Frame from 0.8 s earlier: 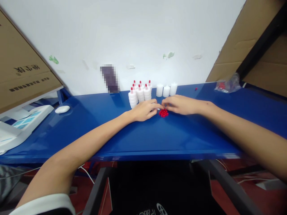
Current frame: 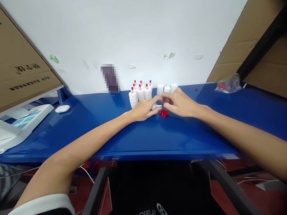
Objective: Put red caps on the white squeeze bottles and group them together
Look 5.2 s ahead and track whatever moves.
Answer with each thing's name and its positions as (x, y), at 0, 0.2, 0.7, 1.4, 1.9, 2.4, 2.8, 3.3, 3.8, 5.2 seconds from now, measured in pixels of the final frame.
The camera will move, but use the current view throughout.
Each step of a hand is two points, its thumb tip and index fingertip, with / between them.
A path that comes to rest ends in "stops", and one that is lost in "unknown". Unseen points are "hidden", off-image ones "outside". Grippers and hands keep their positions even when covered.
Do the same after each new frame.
white squeeze bottle: (155, 107) (152, 105) (150, 103) (175, 89) stops
white squeeze bottle: (133, 100) (133, 100) (133, 100) (133, 100) (133, 100) (135, 104) (137, 106) (147, 107) (151, 110) (149, 104)
small red bottle cap: (132, 88) (132, 88) (132, 88) (132, 88) (132, 86) (140, 92) (146, 97) (155, 103) hidden hidden
left hand: (160, 109)/(162, 103) (157, 105)/(158, 101) (156, 103)/(156, 99) (129, 85)/(129, 89) (132, 90)/(131, 92) (136, 90)/(131, 96) (141, 92)/(138, 99) (156, 104)/(155, 105) (157, 112)/(159, 110) (157, 104)/(156, 103)
right hand: (164, 103)/(164, 105) (163, 102)/(158, 100) (162, 105)/(153, 105) (176, 88)/(171, 79) (173, 85)/(169, 83) (170, 79)/(167, 83) (171, 82)/(165, 82) (165, 100)/(166, 99) (154, 106)/(165, 110) (169, 110)/(173, 111)

